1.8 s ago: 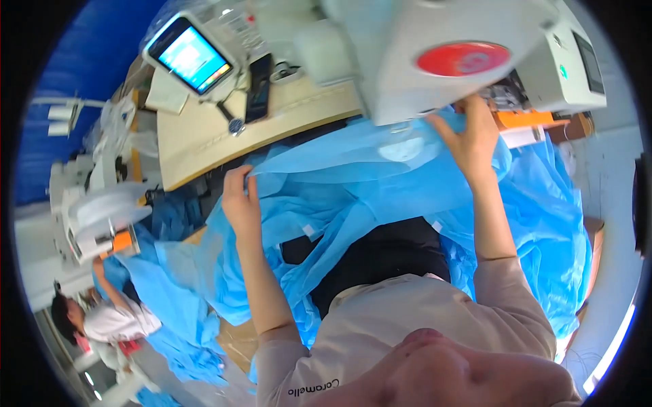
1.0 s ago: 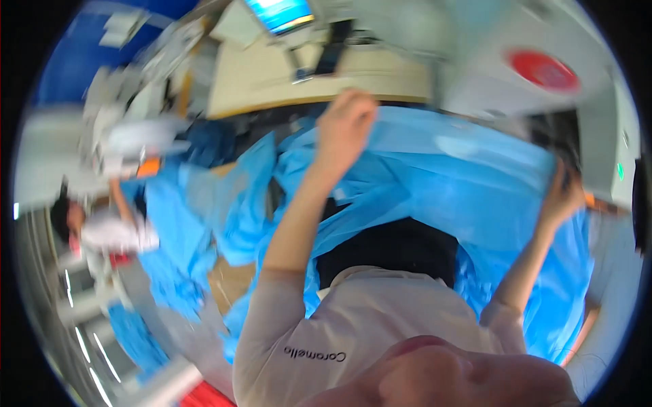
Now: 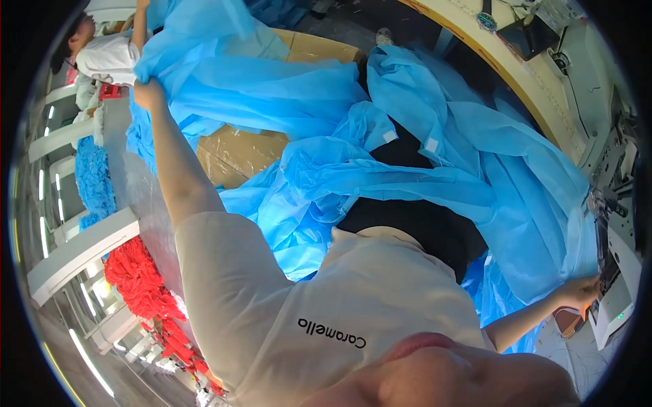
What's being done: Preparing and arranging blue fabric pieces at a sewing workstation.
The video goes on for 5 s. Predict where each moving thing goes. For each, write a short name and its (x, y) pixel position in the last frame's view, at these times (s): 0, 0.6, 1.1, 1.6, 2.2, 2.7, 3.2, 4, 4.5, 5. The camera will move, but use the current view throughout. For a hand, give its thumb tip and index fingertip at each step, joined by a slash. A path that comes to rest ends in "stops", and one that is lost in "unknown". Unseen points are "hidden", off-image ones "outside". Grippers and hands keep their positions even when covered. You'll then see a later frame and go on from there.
blue fabric gown: (520, 188) (509, 220) (518, 215) (518, 215) (518, 215) (518, 215) (518, 215) (491, 242) (530, 288) hidden
blue fabric gown: (250, 92) (312, 80) (303, 66) (381, 87) (407, 110) (543, 199) (560, 200) (540, 177) (515, 145) (564, 238)
left hand: (153, 74)/(144, 80) (276, 87)/(281, 78) outside (327, 72)/(322, 59) (352, 144)/(349, 122) (502, 186)/(500, 174) (538, 149)/(546, 158) (520, 148)/(526, 142) (407, 41)/(430, 32) (487, 71)/(507, 70)
right hand: (598, 275)/(599, 281) (525, 330)/(549, 329) (379, 88)/(408, 48) (470, 78)/(468, 79) (434, 182)/(423, 149) (535, 256)/(536, 221) (572, 234)/(583, 226) (489, 251)/(497, 240) (589, 257)/(587, 251) (571, 273)/(569, 274)

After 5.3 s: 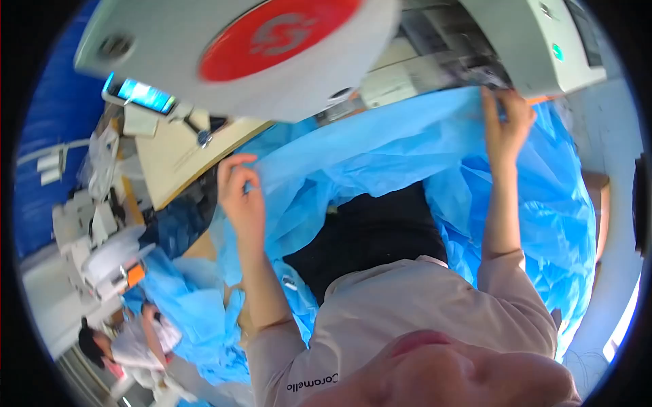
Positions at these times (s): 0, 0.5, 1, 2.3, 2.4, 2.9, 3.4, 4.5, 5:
blue fabric gown: (351, 158) (305, 166) (288, 174) (338, 152) (343, 148) (319, 156) (318, 158) (380, 149) (363, 117)
left hand: (248, 179)/(250, 182) (287, 231)/(275, 223) (224, 225)/(219, 217) (244, 169)/(240, 165) (253, 167)/(245, 154) (253, 213)/(246, 212) (221, 240)/(212, 224) (247, 152)/(247, 151) (326, 310)/(297, 310)
right hand: (483, 87)/(492, 90) (438, 65)/(442, 49) (415, 54)/(416, 41) (480, 69)/(490, 66) (486, 65)/(498, 62) (430, 57)/(432, 41) (391, 83)/(396, 70) (492, 73)/(503, 71) (465, 67)/(473, 51)

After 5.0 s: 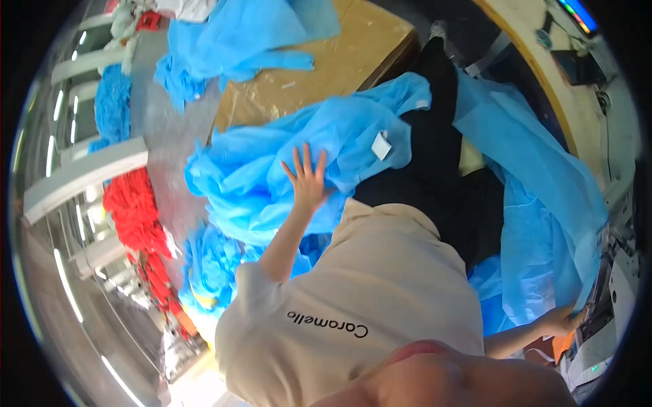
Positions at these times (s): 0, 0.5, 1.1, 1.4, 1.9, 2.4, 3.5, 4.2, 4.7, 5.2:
blue fabric gown: (540, 188) (544, 205) (525, 247) (533, 225) (533, 225) (533, 225) (533, 225) (533, 225) (533, 225) (491, 286)
bunch of blue fabric gowns: (295, 158) (291, 99) (302, 60) (269, 90) (297, 122) (313, 104) (523, 108) stops
blue fabric gown: hidden hidden hidden hidden hidden (363, 97) (390, 123) (545, 193) (544, 199) (530, 182)
left hand: (333, 177)/(326, 146) (260, 85)/(256, 77) (301, 26)/(300, 22) (326, 36)/(330, 29) (289, 133)/(286, 128) (344, 138)/(339, 126) (352, 127)/(363, 115) (534, 214)/(548, 219) (571, 162)/(581, 175) (515, 168)/(522, 169)
right hand: (581, 296)/(587, 301) (591, 296)/(593, 303) (530, 294)/(559, 289) (505, 177)/(530, 145) (495, 39)/(493, 23) (393, 118)/(389, 104) (448, 92)/(436, 92) (587, 235)/(603, 245) (582, 252)/(582, 243) (472, 268)/(481, 263)

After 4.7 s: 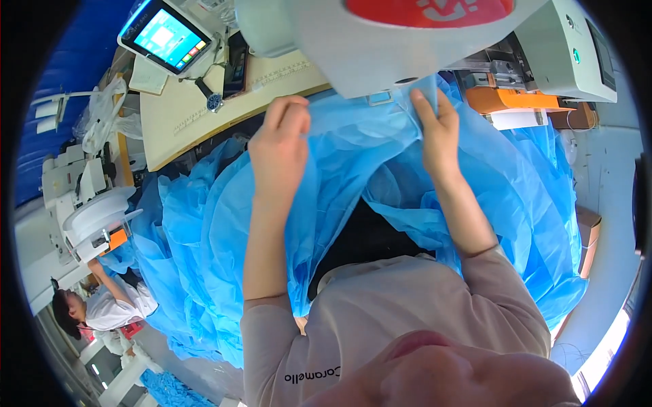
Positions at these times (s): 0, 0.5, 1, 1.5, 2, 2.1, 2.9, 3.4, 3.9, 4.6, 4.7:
blue fabric gown: (494, 183) (472, 187) (446, 197) hidden hidden hidden hidden hidden hidden hidden hidden
blue fabric gown: (331, 168) (321, 173) (313, 186) (345, 170) (360, 150) (352, 150) (282, 202) (331, 167) (377, 164) (315, 184) (312, 184)
left hand: (296, 128)/(304, 121) (302, 191)/(303, 183) (267, 240)/(267, 241) (210, 202)/(210, 194) (285, 124)/(288, 120) (288, 128)/(283, 121) (228, 222)/(221, 220) (204, 202)/(198, 191) (256, 150)/(261, 144) (257, 259)/(250, 266) (250, 250)/(246, 258)
right hand: (422, 94)/(416, 88) (447, 204)/(447, 191) (449, 76)/(447, 64) (443, 117)/(452, 105) (508, 90)/(521, 90) (505, 82)/(517, 80) (457, 62)/(461, 52) (440, 101)/(442, 96) (504, 106)/(512, 106) (464, 74)/(470, 68) (459, 67)/(465, 59)

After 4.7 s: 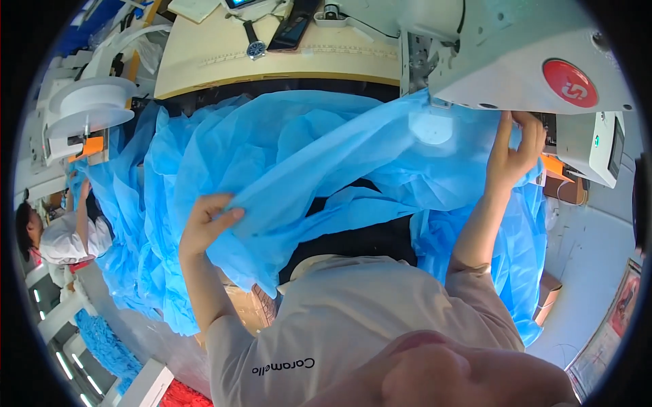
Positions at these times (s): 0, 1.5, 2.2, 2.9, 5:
blue fabric gown: (341, 163) (389, 157) (284, 185) (310, 169) (423, 209)
blue fabric gown: hidden hidden (161, 214) (164, 226) (181, 239)
left hand: (240, 213)/(231, 220) (300, 100)/(305, 101) (307, 191)/(299, 186) (125, 288)/(132, 287) (197, 339)/(189, 339)
right hand: (503, 113)/(510, 108) (524, 153)/(533, 151) (488, 111)/(497, 106) (522, 129)/(529, 126) (276, 106)/(247, 97)

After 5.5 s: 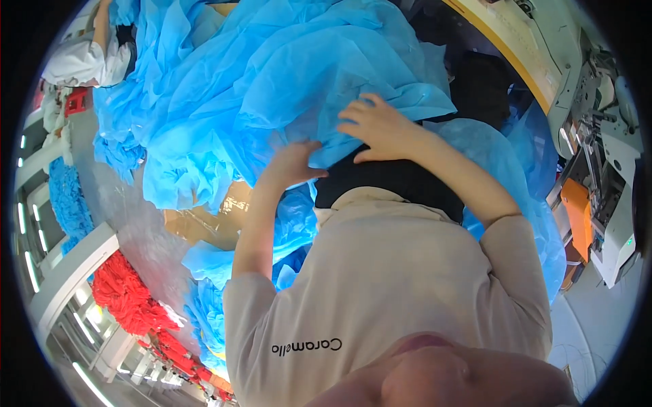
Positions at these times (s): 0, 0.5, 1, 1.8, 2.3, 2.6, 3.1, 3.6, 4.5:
blue fabric gown: (331, 92) (352, 93) (462, 122) (537, 133) (476, 108) (402, 103) (513, 99) (560, 172) (423, 107)
left hand: (319, 159)/(314, 136) (328, 182)/(339, 154) (448, 104)/(454, 97) (522, 89)/(533, 87) (488, 124)/(492, 115) (438, 93)/(435, 92) outside (507, 55)/(515, 62) (432, 42)/(434, 44)
right hand: (367, 141)/(345, 120) (384, 170)/(356, 150) (492, 168)/(485, 141) (572, 163)/(567, 158) (569, 161)/(570, 155) (580, 161)/(582, 158) (569, 146)/(580, 142) (573, 220)/(584, 224) (591, 157)/(594, 155)

